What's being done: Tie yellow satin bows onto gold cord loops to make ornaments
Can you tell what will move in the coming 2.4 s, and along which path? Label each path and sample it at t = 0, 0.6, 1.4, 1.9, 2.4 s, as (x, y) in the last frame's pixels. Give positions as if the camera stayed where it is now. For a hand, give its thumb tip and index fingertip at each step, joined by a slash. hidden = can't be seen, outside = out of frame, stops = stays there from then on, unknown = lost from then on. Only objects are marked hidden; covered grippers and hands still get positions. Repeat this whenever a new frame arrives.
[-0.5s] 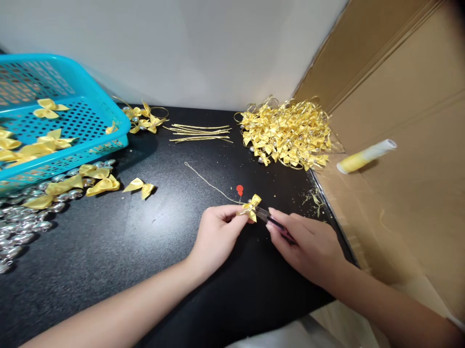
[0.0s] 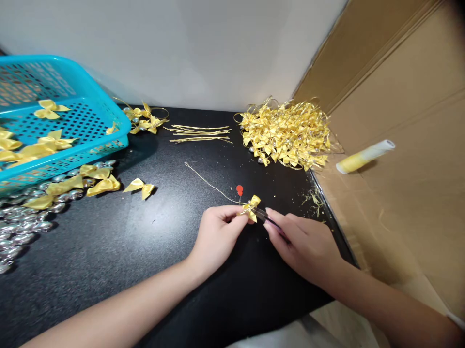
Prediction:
yellow satin bow ornament: (251, 208) (251, 209) (282, 209) (289, 202) hidden
purple thread snips: (273, 223) (303, 214) (305, 205) (327, 195) (347, 208)
left hand: (248, 214)/(257, 223) (246, 214)/(250, 226) (285, 214)/(274, 225) (291, 201)/(278, 211) (301, 142)/(299, 144)
right hand: (270, 224)/(267, 213) (302, 217)/(293, 213) (284, 216)/(288, 220) (316, 197)/(306, 201) (346, 210)/(342, 205)

